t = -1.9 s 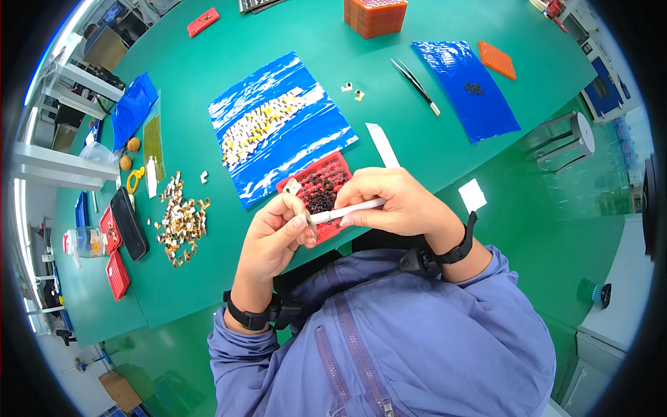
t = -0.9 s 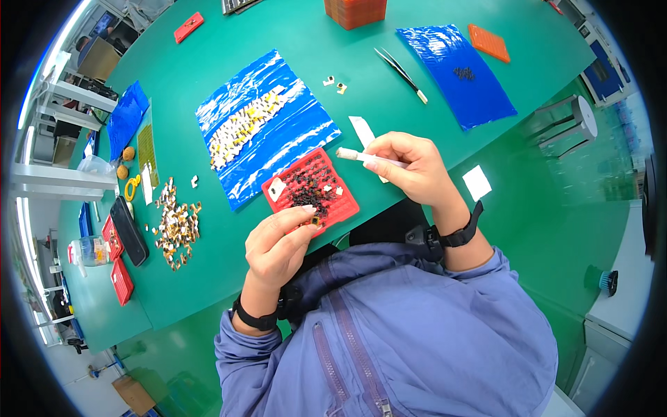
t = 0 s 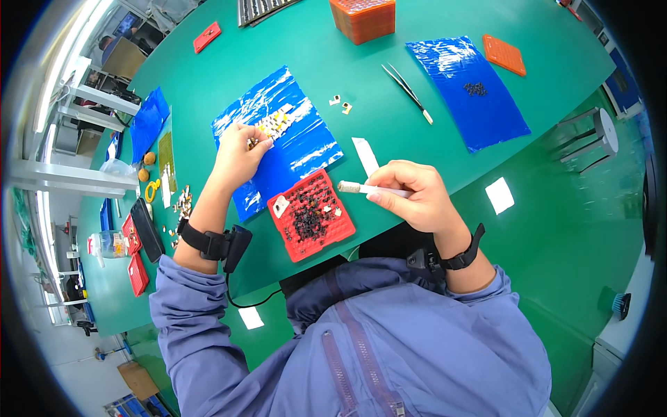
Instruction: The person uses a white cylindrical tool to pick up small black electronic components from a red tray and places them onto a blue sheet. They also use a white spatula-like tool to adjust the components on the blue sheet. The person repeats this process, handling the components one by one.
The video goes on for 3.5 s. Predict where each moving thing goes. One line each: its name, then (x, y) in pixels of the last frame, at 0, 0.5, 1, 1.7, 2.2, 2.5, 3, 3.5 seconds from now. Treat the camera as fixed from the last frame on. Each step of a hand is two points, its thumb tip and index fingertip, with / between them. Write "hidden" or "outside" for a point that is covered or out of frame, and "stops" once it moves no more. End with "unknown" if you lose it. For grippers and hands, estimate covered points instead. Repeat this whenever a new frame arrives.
white cylindrical tool: (374, 190) (379, 188) (379, 185) (376, 189) (329, 248) (318, 250) (313, 248) (315, 245)
small gold and white flex component: hidden hidden hidden (249, 240) (277, 246) (279, 252) (283, 256) (283, 257)
left hand: (269, 143)/(262, 142) (248, 143)/(241, 134) (214, 215)/(209, 211) (243, 238)/(245, 237) (261, 233)/(273, 240) (267, 247)/(270, 244) (272, 251)/(277, 250) (274, 254)/(277, 253)
right hand: (371, 196)/(371, 188) (377, 193)/(375, 185) (379, 192)/(378, 185) (372, 192)/(373, 186) (326, 253)/(324, 247) (315, 253)/(312, 247) stops

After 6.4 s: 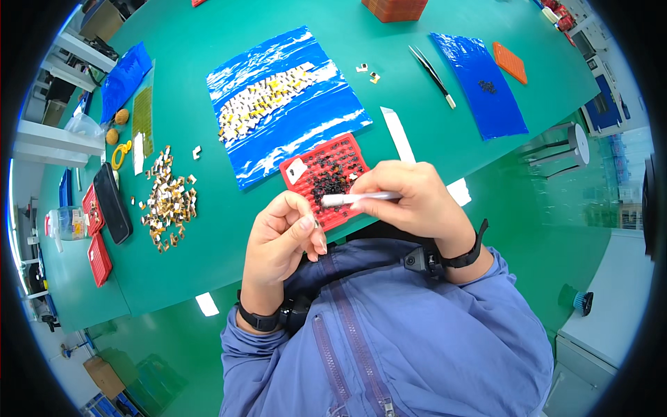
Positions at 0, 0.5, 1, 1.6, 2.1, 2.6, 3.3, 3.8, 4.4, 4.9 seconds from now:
white cylindrical tool: (361, 198) (403, 137) (402, 140) (401, 147) (400, 154) (402, 157) (400, 155) (399, 154) (399, 168) (373, 170)
small gold and white flex component: (317, 224) (315, 224) (332, 233) (311, 243) (284, 103) (282, 101) hidden hidden hidden hidden
small gold and white flex component: hidden hidden hidden hidden hidden hidden hidden (197, 178) (338, 185) (333, 173)
left hand: (303, 212)/(306, 215) (305, 221)/(300, 218) (328, 243)/(321, 234) (303, 236)/(296, 235) (280, 108)/(273, 110) (281, 102)/(271, 101) (184, 177)/(176, 174) (194, 179)/(190, 175) (327, 171)/(336, 168) (319, 165)/(317, 161)
right hand: (360, 208)/(358, 197) (400, 140)/(399, 136) (400, 144)/(398, 138) (397, 149)/(396, 145) (396, 158)/(396, 151) (399, 161)/(398, 152) unknown

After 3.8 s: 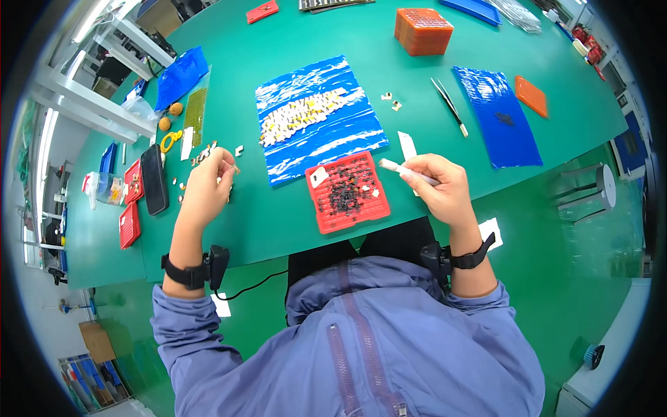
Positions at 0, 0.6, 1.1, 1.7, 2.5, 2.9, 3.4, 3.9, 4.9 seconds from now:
white cylindrical tool: (410, 173) (405, 184) (379, 180) (355, 152) (363, 149) (367, 166) (366, 167) (368, 161) (368, 115)
small gold and white flex component: (236, 171) (348, 190) (344, 178) (321, 157) (331, 164) (339, 177) (337, 177) (336, 175) (326, 167)
left hand: (233, 171)/(230, 167) (340, 176)/(349, 176) (334, 170)/(333, 167) (314, 157)/(314, 157) (321, 160)/(321, 162) (332, 174)/(329, 174) (332, 175)/(328, 172) (331, 175)/(324, 170) (318, 161)/(318, 156)
right hand: (405, 174)/(407, 170) (402, 184)/(397, 181) (382, 179)/(377, 177) (361, 166)/(357, 156) (360, 149)/(359, 157) (368, 161)/(366, 163) (369, 162)/(371, 167) (369, 168)/(369, 164) (364, 119)/(370, 122)

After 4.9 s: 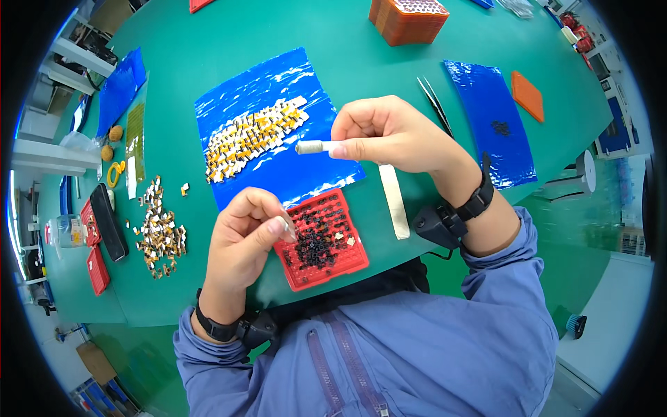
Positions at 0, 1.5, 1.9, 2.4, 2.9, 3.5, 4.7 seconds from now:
white cylindrical tool: (338, 146) (333, 126) (335, 126) (334, 128) (335, 176) (325, 186) (335, 198)
small gold and white flex component: hidden hidden hidden (178, 221) (274, 227) (286, 200) (297, 220)
left hand: (278, 220)/(276, 212) (179, 204)/(171, 195) (186, 228)/(177, 223) (178, 225)/(173, 220) (259, 209)/(265, 210) (272, 194)/(275, 190) (286, 216)/(285, 214)
right hand: (333, 156)/(341, 155) (330, 131)/(337, 136) (333, 130)/(339, 134) (331, 134)/(337, 137) (330, 180)/(330, 183) (327, 181)/(334, 195) (334, 197)/(337, 201)

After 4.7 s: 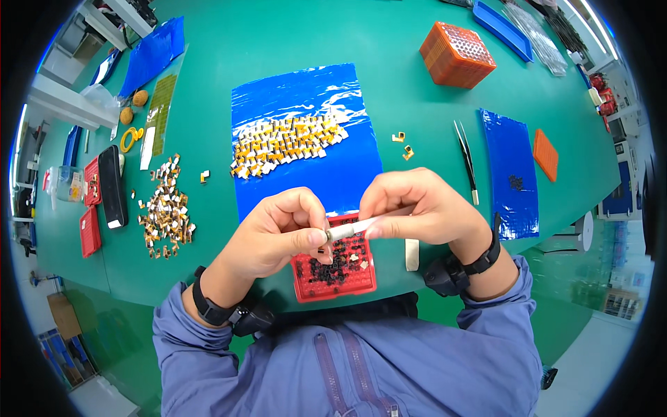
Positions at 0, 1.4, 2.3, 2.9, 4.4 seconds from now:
white cylindrical tool: (367, 223) (365, 233) (375, 166) (369, 158) (373, 172)
small gold and white flex component: (327, 237) (329, 246) (308, 174) (306, 140) hidden
left hand: (317, 231)/(315, 229) (322, 245)/(318, 240) (309, 183)/(306, 179) (317, 147)/(314, 138) (247, 224)/(250, 211)
right hand: (368, 223)/(367, 226) (372, 244)/(372, 237) (373, 170)/(375, 170) (367, 160)/(370, 162) (370, 178)/(373, 177)

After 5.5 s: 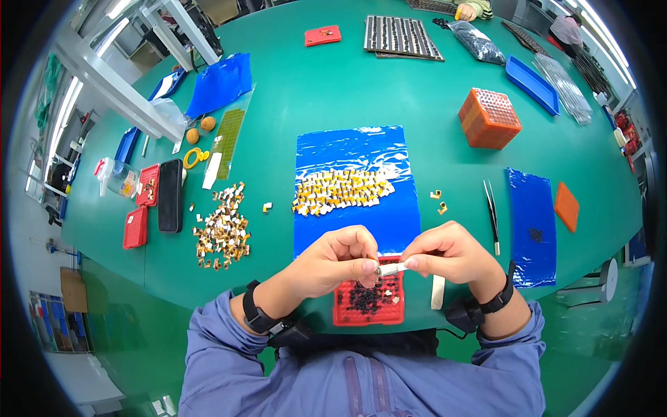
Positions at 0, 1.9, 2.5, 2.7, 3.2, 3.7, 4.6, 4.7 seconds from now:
white cylindrical tool: (406, 266) (412, 267) (406, 267) (405, 270) (413, 257) (411, 246) (412, 200) (410, 200)
small gold and white flex component: (377, 271) (380, 273) (375, 275) (375, 277) (377, 284) (380, 295) (360, 192) (359, 191)
left hand: (370, 262)/(369, 257) (375, 271)/(372, 267) (370, 273)/(366, 268) (369, 276)/(366, 270) (373, 283)/(371, 278) (367, 297)/(373, 295) (376, 199)/(371, 191) (373, 197)/(370, 188)
right hand: (407, 264)/(401, 264) (412, 268)/(407, 269) (406, 273)/(404, 267) (405, 282)/(408, 277) (410, 268)/(414, 259) (408, 255)/(412, 249) (412, 200)/(411, 205) (411, 201)/(410, 205)

